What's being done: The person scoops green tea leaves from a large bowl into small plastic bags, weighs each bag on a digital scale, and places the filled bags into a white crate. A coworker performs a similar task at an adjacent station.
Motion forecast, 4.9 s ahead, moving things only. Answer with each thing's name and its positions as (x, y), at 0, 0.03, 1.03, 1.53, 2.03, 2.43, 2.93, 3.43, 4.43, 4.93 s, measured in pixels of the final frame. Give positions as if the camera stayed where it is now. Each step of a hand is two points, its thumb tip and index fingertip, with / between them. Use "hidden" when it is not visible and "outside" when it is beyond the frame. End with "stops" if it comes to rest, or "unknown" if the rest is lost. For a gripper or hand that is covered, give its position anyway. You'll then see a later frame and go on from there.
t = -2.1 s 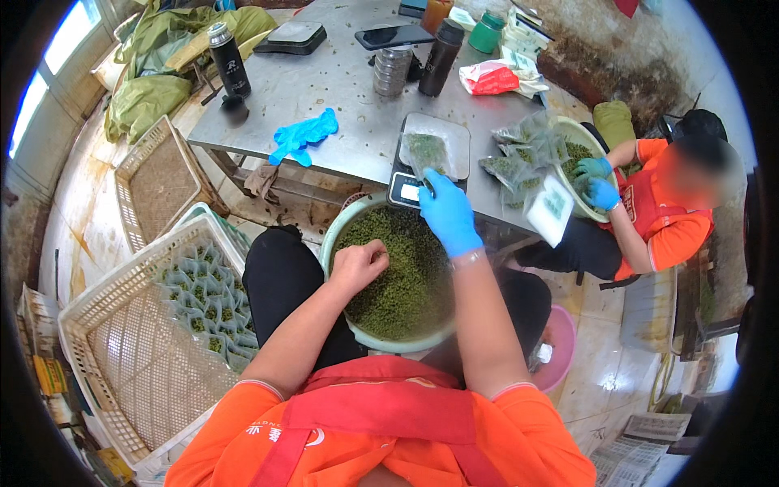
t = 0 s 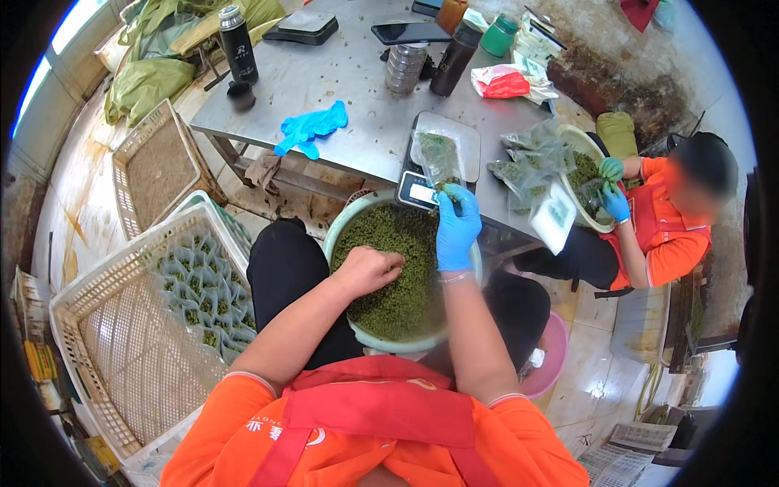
left hand: (398, 271)/(400, 263) (398, 271)/(400, 263) (400, 268)/(399, 263) (386, 255)/(384, 250) (387, 250)/(386, 243) (385, 247)/(385, 236) (409, 248)/(414, 246) (412, 253)/(412, 249) (396, 254)/(393, 253) (395, 245)/(393, 245)
right hand: (442, 196)/(448, 189) (442, 195)/(449, 186) (422, 243)/(426, 221) (423, 240)/(426, 230) (421, 236)/(421, 235) (409, 236)/(412, 226) (439, 230)/(434, 226) (436, 237)/(431, 230) (414, 258)/(413, 253) (442, 200)/(446, 182)

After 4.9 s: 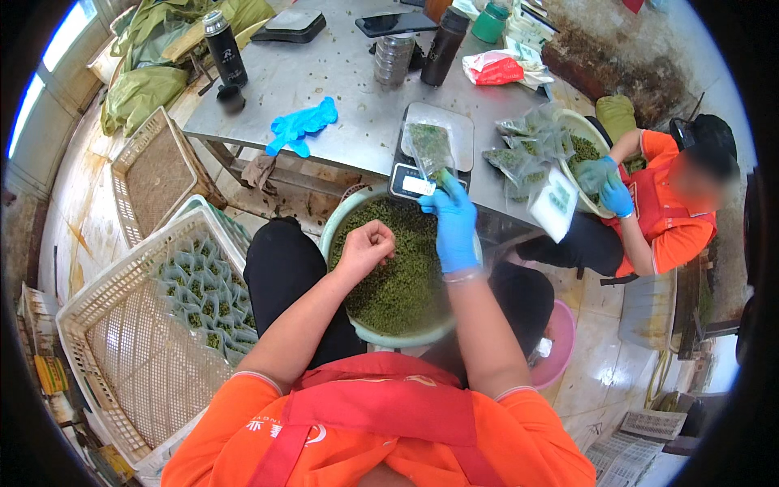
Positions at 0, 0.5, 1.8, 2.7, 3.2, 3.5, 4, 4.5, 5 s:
small clear plastic bag of green leaves: (430, 147) (430, 147) (428, 146) (380, 180) (368, 178) (369, 179) (222, 219) (204, 326) hidden
small clear plastic bag of green leaves: hidden hidden hidden hidden hidden (500, 162) (427, 137) (432, 139) (432, 139)
left hand: (391, 240)/(390, 240) (401, 239)/(402, 236) (351, 176)/(352, 171) (370, 196)/(367, 171) (376, 196)/(358, 167) (382, 191)/(353, 166) (210, 241)/(202, 226) (209, 325)/(189, 328) (280, 265)/(278, 251)
right hand: (437, 193)/(441, 174) (433, 236)/(428, 221) (438, 205)/(442, 183) (389, 204)/(377, 184) (458, 198)/(458, 171) (507, 161)/(504, 153) (437, 168)/(437, 148) (413, 254)/(415, 236) (401, 276)/(407, 269)

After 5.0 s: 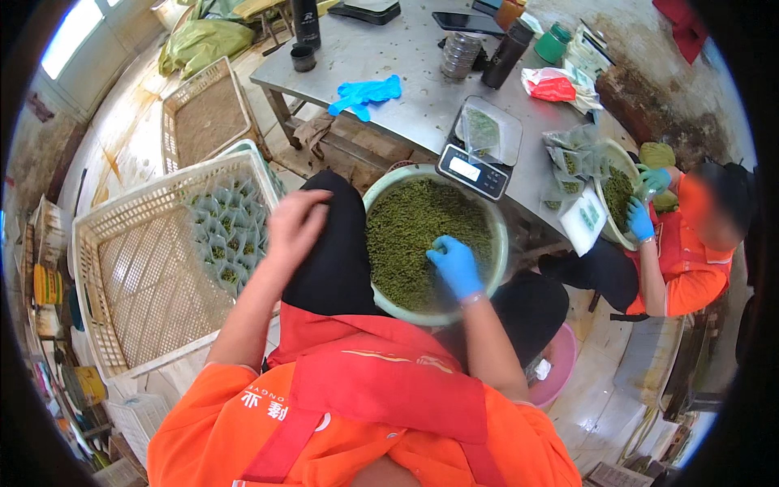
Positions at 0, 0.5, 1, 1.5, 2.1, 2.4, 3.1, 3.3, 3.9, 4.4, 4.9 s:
small clear plastic bag of green leaves: (482, 131) (480, 132) (479, 131) (479, 131) (479, 131) (479, 131) (479, 131) (479, 131) (479, 131) (424, 154) (428, 153)
left hand: (319, 212)/(320, 198) (425, 247)/(429, 235) (431, 235)/(437, 210) (427, 238)/(424, 237) (427, 238)/(424, 221) (429, 242)/(427, 235) (419, 242)/(417, 240) (421, 251)/(424, 233) (413, 164)/(410, 154) (418, 175)/(414, 144) (412, 175)/(417, 141)
right hand: (428, 254)/(434, 250) (474, 176)/(478, 155) (446, 224)/(451, 218) (438, 236)/(439, 229) (455, 231)/(456, 226) (442, 241)/(443, 233) (461, 227)/(460, 219) (488, 183)/(479, 175) (462, 168)/(471, 148) (432, 175)/(427, 162) (428, 176)/(422, 158)

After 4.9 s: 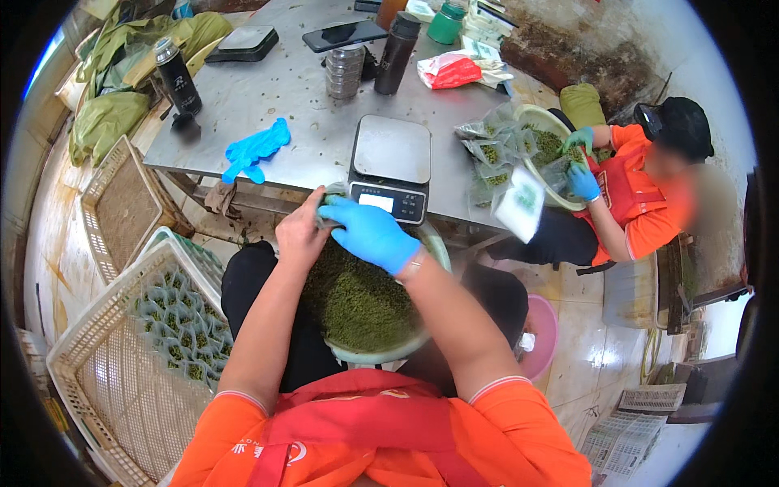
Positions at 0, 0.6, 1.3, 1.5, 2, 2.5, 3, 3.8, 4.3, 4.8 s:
small clear plastic bag of green leaves: (332, 201) (323, 201) (162, 391) hidden hidden hidden hidden hidden hidden hidden
small clear plastic bag of green leaves: hidden (485, 152) (386, 161) stops
left hand: (326, 223)/(320, 187) (325, 210)/(308, 194) (169, 391)/(159, 389) (218, 388)/(201, 380) (235, 311)/(215, 289) (302, 242)/(295, 223) (313, 235)/(310, 221) (343, 251)/(343, 239) (351, 256)/(352, 239) (355, 256)/(356, 235)
right hand: (340, 225)/(328, 207) (507, 155)/(504, 143) (420, 220)/(415, 207) (406, 237)/(403, 223) (440, 156)/(451, 136) (465, 202)/(461, 182) (392, 206)/(386, 174) (394, 192)/(402, 177) (384, 226)/(390, 210) (388, 234)/(387, 226)

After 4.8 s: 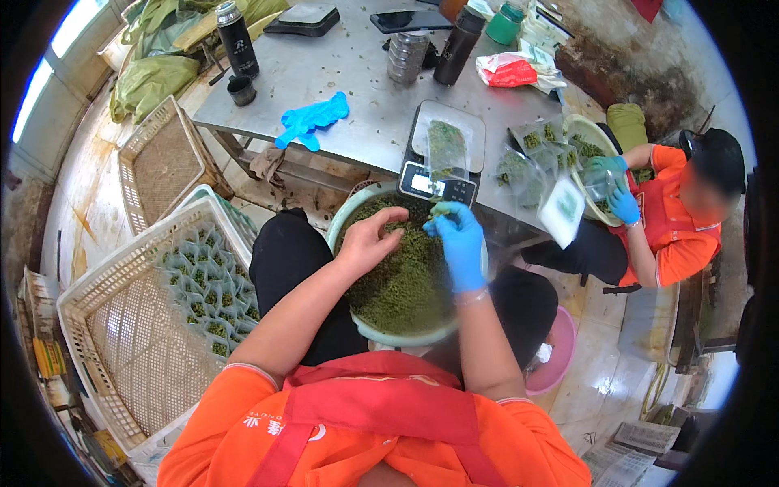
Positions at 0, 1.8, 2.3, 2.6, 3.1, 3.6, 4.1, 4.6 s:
small clear plastic bag of green leaves: (446, 147) (446, 147) (446, 138) (401, 149) (388, 170) (395, 175) (397, 171) (380, 169)
left hand: (400, 233)/(404, 213) (395, 241)/(391, 237) (376, 188)/(373, 182) (381, 167)/(376, 142) (378, 193)/(376, 162) (379, 195)/(379, 163) (381, 199)/(381, 163) (392, 181)/(361, 157)
right hand: (436, 216)/(435, 208) (418, 251)/(420, 237) (433, 173)/(440, 151) (407, 181)/(398, 163) (403, 202)/(392, 181) (401, 218)/(394, 193) (391, 203)/(384, 188) (514, 177)/(515, 160)

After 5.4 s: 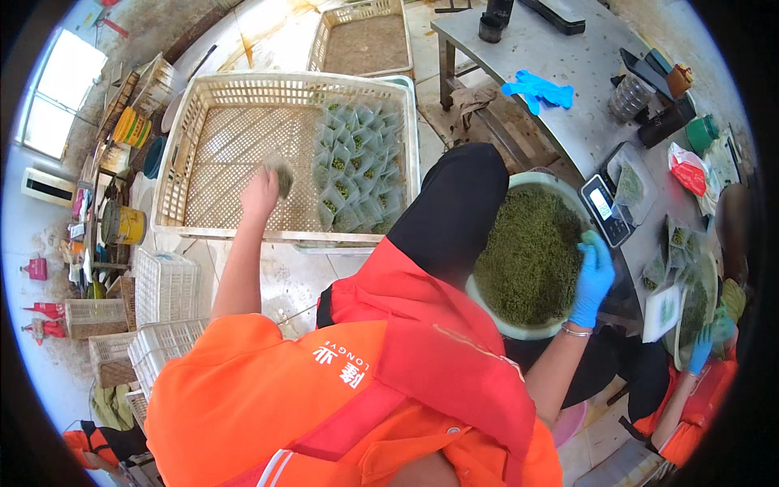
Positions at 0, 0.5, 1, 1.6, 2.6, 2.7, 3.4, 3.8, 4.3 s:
left hand: (275, 171)/(267, 172) (336, 195)/(322, 170) (533, 249)/(548, 235) (536, 241)/(540, 233) (535, 246)/(539, 240) (534, 248)/(538, 242) (541, 243)/(549, 231) (548, 249)/(563, 229) (537, 260)/(550, 242)
right hand: (590, 247)/(591, 233) (527, 269)/(539, 267) (557, 261)/(563, 256) (602, 232)/(607, 220) (613, 218)/(615, 218) (614, 210)/(617, 212) (602, 225)/(607, 227) (563, 253)/(563, 252) (558, 255)/(558, 249)

